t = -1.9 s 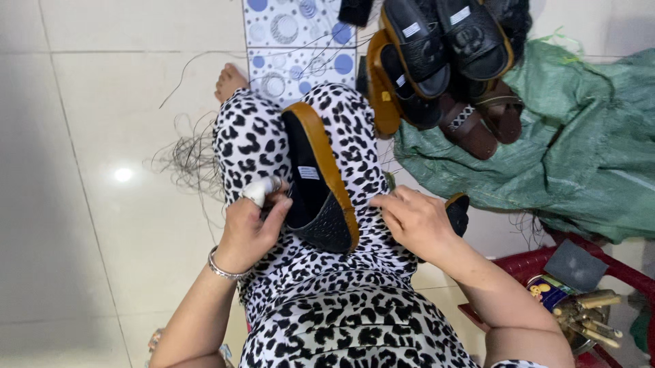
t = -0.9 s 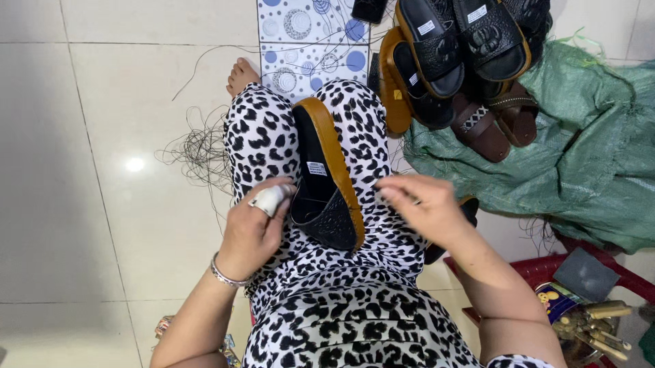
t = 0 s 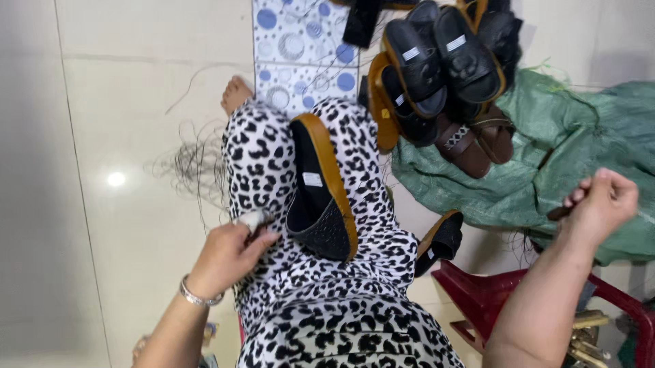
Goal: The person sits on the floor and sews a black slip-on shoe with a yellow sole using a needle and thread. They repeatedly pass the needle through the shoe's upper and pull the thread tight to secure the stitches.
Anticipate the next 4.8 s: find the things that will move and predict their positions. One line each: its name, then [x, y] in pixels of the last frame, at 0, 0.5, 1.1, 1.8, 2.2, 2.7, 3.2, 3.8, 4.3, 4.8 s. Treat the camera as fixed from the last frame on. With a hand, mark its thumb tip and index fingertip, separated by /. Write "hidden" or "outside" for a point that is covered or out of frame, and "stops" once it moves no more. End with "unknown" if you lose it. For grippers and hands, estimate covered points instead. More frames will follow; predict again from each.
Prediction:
sewing awl needle with wooden handle: [563, 212] [407, 184] hidden hidden hidden [379, 216] [352, 214] [353, 218] [408, 242] [430, 234]
black sewing thread: [345, 213] [365, 204] hidden hidden hidden [305, 225] [332, 212] [319, 210] [306, 208] [311, 212]
left hand: [276, 237]/[265, 241] [289, 232]/[260, 246] [250, 248]/[237, 264] [197, 171]/[225, 195] [300, 230]/[298, 236] [318, 273]/[306, 275] [310, 239]/[319, 227] [327, 232]/[331, 222] [271, 194]/[267, 177] [296, 223]/[296, 208]
right hand: [594, 166]/[596, 167] [379, 175]/[376, 181] [584, 171]/[596, 170] [379, 198]/[377, 217] [381, 223]/[362, 206] [382, 225]/[356, 221] [351, 220]/[346, 202] [360, 227]/[350, 208] [384, 259]/[388, 271] [404, 243]/[407, 255]

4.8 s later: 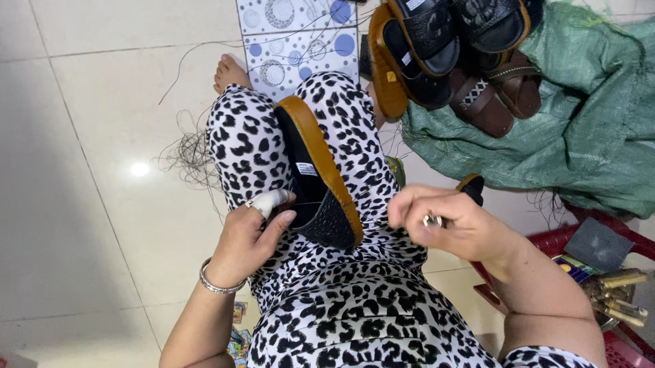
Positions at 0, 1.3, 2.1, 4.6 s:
black sewing thread: [305, 203] [232, 177] hidden hidden
left hand: [292, 214]/[292, 198] [141, 178]/[178, 172] [178, 189]/[183, 186] [163, 188]/[183, 200]
right hand: [405, 233]/[410, 244] [379, 202]/[370, 182] [398, 191]/[374, 176] [547, 126]/[561, 104]

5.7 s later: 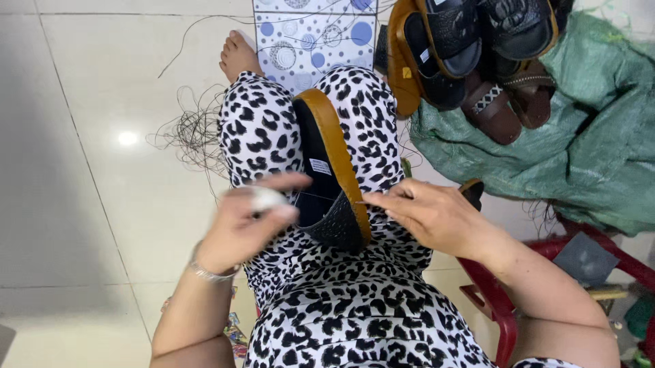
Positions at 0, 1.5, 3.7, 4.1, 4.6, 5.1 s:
sewing awl needle with wooden handle: [385, 200] [374, 200] hidden hidden [381, 197] [370, 197]
left hand: [285, 207]/[287, 218] [350, 209]/[342, 207] [256, 146]/[269, 156] [108, 98]/[145, 105] [299, 225]/[299, 236] [353, 261]/[330, 261]
right hand: [392, 209]/[368, 195] [387, 207]/[373, 190] [391, 203]/[384, 182] [390, 182]/[388, 207] [392, 209]/[367, 197] [374, 196]/[370, 195]

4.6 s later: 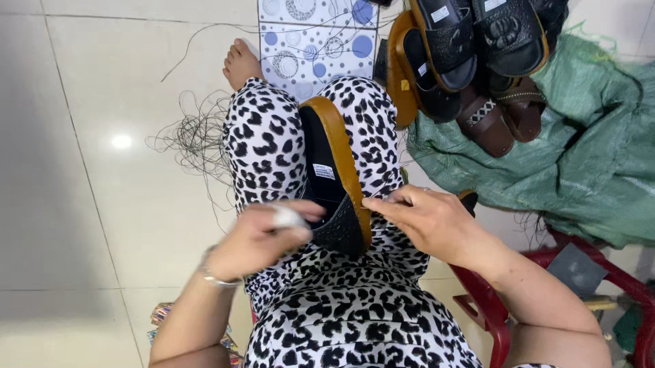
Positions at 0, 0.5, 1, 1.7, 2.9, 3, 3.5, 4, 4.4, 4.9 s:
sewing awl needle with wooden handle: [381, 202] [370, 203] [360, 203] [365, 203] hidden hidden hidden [396, 221] [451, 171] [384, 199]
black sewing thread: [325, 201] [327, 199] [339, 201] [334, 217] [369, 198] [367, 203] [363, 208] [359, 215] [351, 211] [341, 206]
left hand: [300, 229]/[301, 240] [353, 265]/[331, 265] [334, 221]/[324, 224] [314, 253]/[317, 247] [294, 182]/[289, 161] [286, 179]/[281, 163] [310, 210]/[309, 196] [252, 192]/[288, 220] [227, 177]/[240, 197] [333, 244]/[316, 256]
right hand: [391, 214]/[368, 202] [374, 202]/[370, 200] [365, 211]/[362, 190] [363, 212]/[362, 191] [387, 197]/[378, 190] [395, 185]/[387, 177] [605, 146]/[622, 135] [373, 219]/[359, 234] [432, 158]/[434, 147] [389, 209]/[366, 201]

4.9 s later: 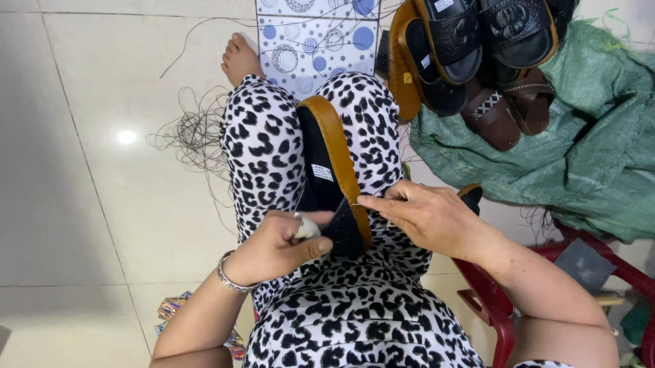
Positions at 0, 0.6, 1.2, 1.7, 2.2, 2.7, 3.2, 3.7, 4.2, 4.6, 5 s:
sewing awl needle with wooden handle: [383, 200] [348, 198] [359, 201] [415, 219] [437, 193] [457, 169] [476, 147] [393, 201] [359, 196] [373, 200] [420, 213]
black sewing thread: [338, 208] [327, 203] [343, 201] [323, 196] hidden hidden hidden [326, 196] [334, 220] [360, 219] [381, 217]
left hand: [332, 246]/[314, 257] [348, 264]/[337, 258] [341, 210]/[334, 213] [257, 185]/[240, 156] [284, 241]/[258, 255] [164, 133]/[165, 94] [127, 125]/[148, 130] [331, 260]/[321, 267] [320, 208]/[315, 208] [349, 212]/[346, 194] [278, 170]/[272, 162]
right hand: [387, 210]/[364, 202] [359, 201]/[351, 188] [376, 208]/[358, 187] [389, 232]/[386, 238] [577, 108]/[555, 101] [375, 217]/[365, 213] [444, 141]/[449, 116] [394, 206]/[365, 200] [365, 204]/[373, 197] [391, 212]/[374, 198] [385, 214]/[400, 219]

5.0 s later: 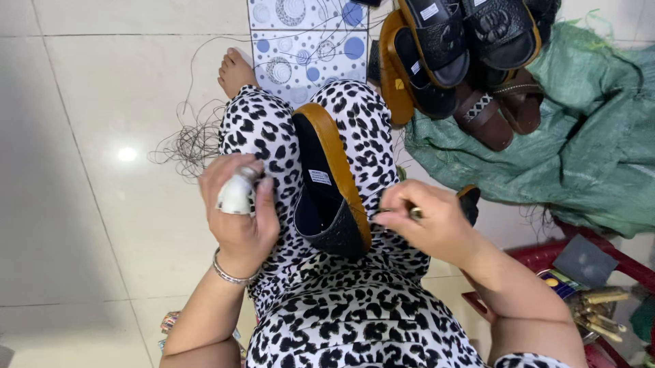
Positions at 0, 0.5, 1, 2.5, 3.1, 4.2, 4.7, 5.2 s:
sewing awl needle with wooden handle: [411, 213] [517, 178] [589, 154] [372, 199] [343, 199] [374, 198] [613, 128] hidden
black sewing thread: [372, 218] hidden hidden [338, 207] hidden [325, 195] hidden hidden
left hand: [271, 176]/[265, 168] [333, 208]/[325, 206] [202, 178]/[206, 173] [347, 232]/[315, 239] [339, 226]/[314, 236] [288, 202]/[286, 178] [290, 256]/[253, 263] [285, 250]/[254, 261]
right hand: [377, 215]/[392, 219] [375, 205]/[371, 199] [619, 113]/[620, 111] [381, 209]/[355, 199] [352, 201]/[347, 190] [377, 206]/[371, 201] [585, 107]/[580, 108] [476, 122]/[466, 120]

